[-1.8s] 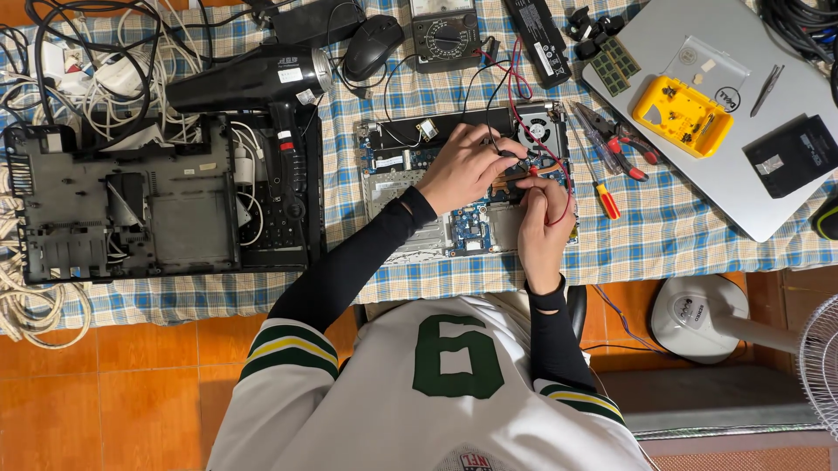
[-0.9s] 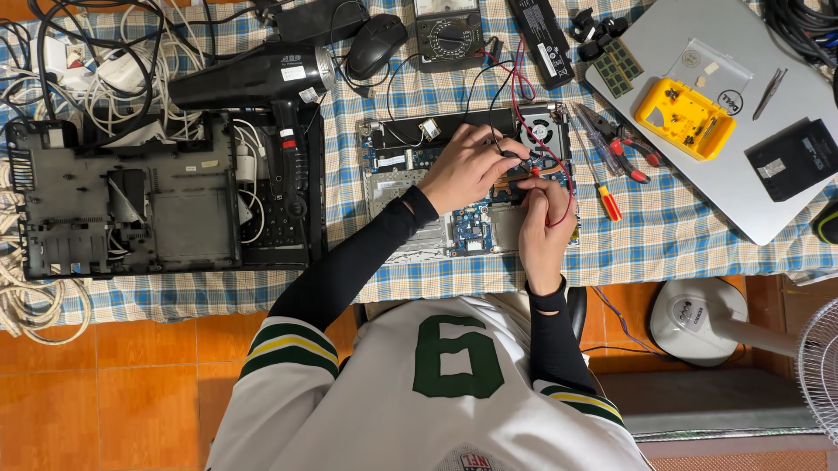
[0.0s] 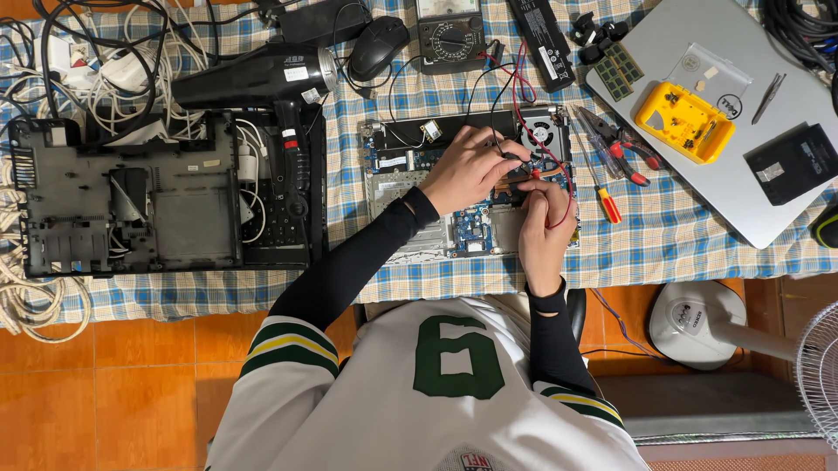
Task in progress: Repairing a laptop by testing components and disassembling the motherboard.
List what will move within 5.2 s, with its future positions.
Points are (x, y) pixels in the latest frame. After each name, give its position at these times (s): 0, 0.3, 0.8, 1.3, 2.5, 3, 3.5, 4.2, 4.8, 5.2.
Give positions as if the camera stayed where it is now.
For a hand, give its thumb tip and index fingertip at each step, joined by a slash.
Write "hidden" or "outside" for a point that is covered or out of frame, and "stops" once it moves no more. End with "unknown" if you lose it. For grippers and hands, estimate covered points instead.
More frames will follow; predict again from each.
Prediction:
black multimeter probe: (503, 153) (503, 153) (503, 153) (503, 153) (504, 153) (446, 106) (387, 111) (409, 130) (408, 117) (407, 116)
red multimeter probe: (540, 178) (539, 178) (539, 178) (540, 178) (541, 178) (554, 195) (547, 207) (525, 211) (535, 215) (543, 212)
left hand: (515, 165)/(520, 160) (515, 164)/(520, 158) (515, 165)/(521, 159) (515, 165)/(519, 160) (515, 167)/(521, 161) (456, 123)/(466, 98) (397, 126)/(383, 81) (422, 148)/(417, 134) (418, 132)/(419, 94) (416, 137)/(411, 79)
right hand: (540, 193)/(522, 192) (539, 194)/(521, 191) (539, 194)/(521, 191) (540, 194)/(523, 191) (539, 195)/(523, 191) (539, 194)/(540, 185) (538, 203)/(540, 194) (518, 210)/(514, 201) (539, 208)/(521, 211) (533, 210)/(521, 194)

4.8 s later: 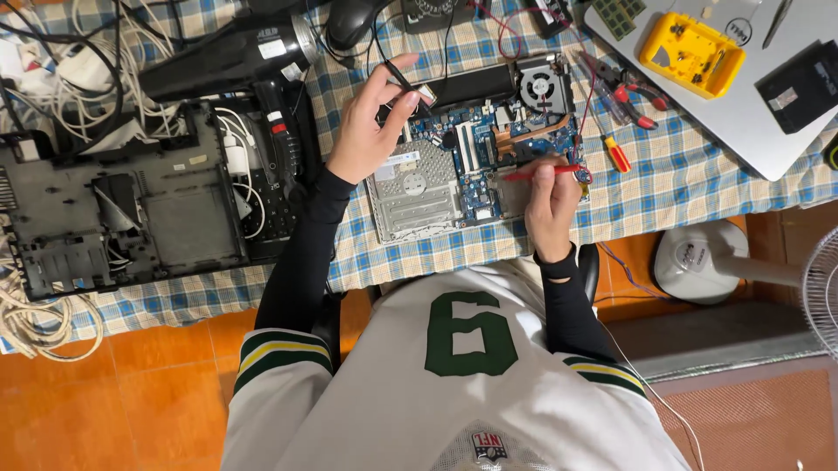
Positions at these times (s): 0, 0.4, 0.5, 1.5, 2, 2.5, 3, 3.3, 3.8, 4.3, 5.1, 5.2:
red multimeter probe: (541, 171) (550, 167) (549, 165) (542, 60) (544, 58) (546, 51) (549, 50) (549, 54) (551, 55) (552, 57) (560, 48) (562, 50)
left hand: (415, 96)/(413, 56) (415, 101)/(403, 39) (415, 104)/(407, 45) (408, 102)/(410, 77) (413, 101)/(413, 76) (409, 98)/(410, 76) (406, 99)/(408, 72) (404, 95)/(409, 69) (406, 96)/(407, 74) stops
right hand: (545, 164)/(527, 171) (540, 166)/(525, 152) (538, 165)/(524, 150) (525, 58)/(518, 46) (522, 53)/(516, 45) (528, 45)/(520, 37) (529, 45)/(522, 36) (531, 47)/(522, 38) (530, 48)/(522, 39) (534, 51)/(524, 43) (540, 40)/(532, 34) (543, 43)/(537, 38)

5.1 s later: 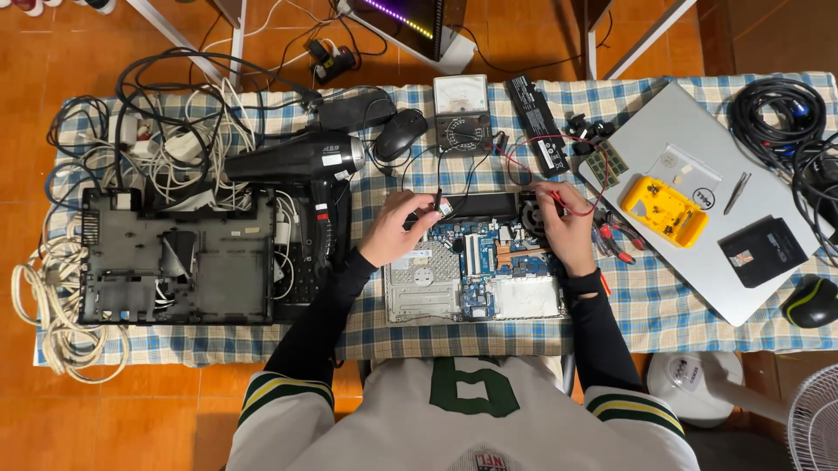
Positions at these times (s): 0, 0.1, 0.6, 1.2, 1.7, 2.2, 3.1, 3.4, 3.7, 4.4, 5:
black multimeter probe: (437, 201) (438, 203) (438, 204) (438, 204) (437, 202) (436, 188) (439, 187) (434, 186) (427, 182) (439, 192) (435, 186)
red multimeter probe: (558, 200) (559, 201) (556, 201) (555, 201) (551, 201) (560, 194) (531, 201) (526, 206) (520, 207) (512, 204) (505, 205)
left hand: (437, 219)/(438, 204) (437, 219)/(436, 203) (436, 221)/(439, 204) (436, 221)/(437, 206) (436, 219)/(437, 204) (440, 207)/(439, 192) (443, 204)/(443, 186) (438, 201)/(440, 182) (432, 199)/(432, 181) (441, 210)/(439, 193) (438, 205)/(434, 189)
right hand: (543, 192)/(537, 186) (545, 193)/(541, 188) (542, 194)/(536, 189) (541, 194)/(536, 190) (537, 196)/(531, 188) (546, 189)/(548, 178) (526, 197)/(517, 185) (523, 199)/(515, 185) (520, 202)/(514, 183) (518, 204)/(509, 188) (510, 205)/(503, 194)

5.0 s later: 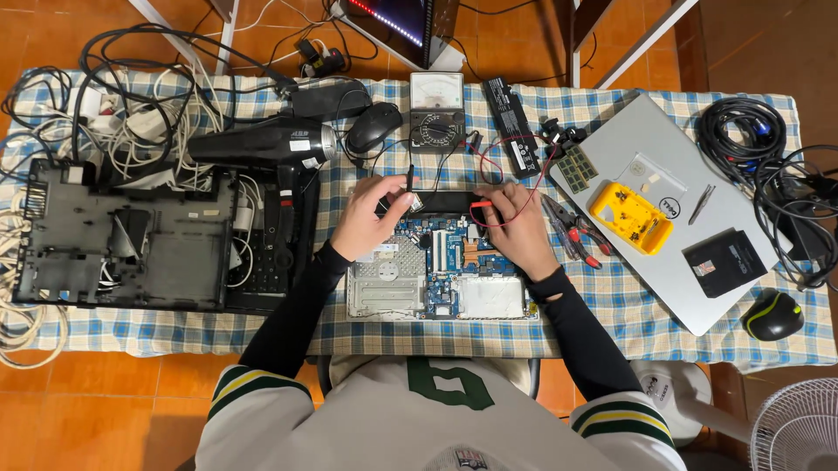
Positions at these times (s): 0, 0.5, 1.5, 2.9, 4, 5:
red multimeter probe: (482, 205) (481, 206) (480, 206) (476, 209) (477, 210) (544, 195)
left hand: (412, 200)/(409, 184) (413, 196)/(411, 180) (409, 186)/(414, 162) (405, 181)/(413, 161) (407, 183)/(414, 164) (423, 201)/(425, 189)
right hand: (487, 206)/(480, 194) (486, 207)/(480, 195) (483, 212)/(479, 193) (480, 212)/(477, 198) (482, 213)/(478, 199) (536, 191)/(530, 180)

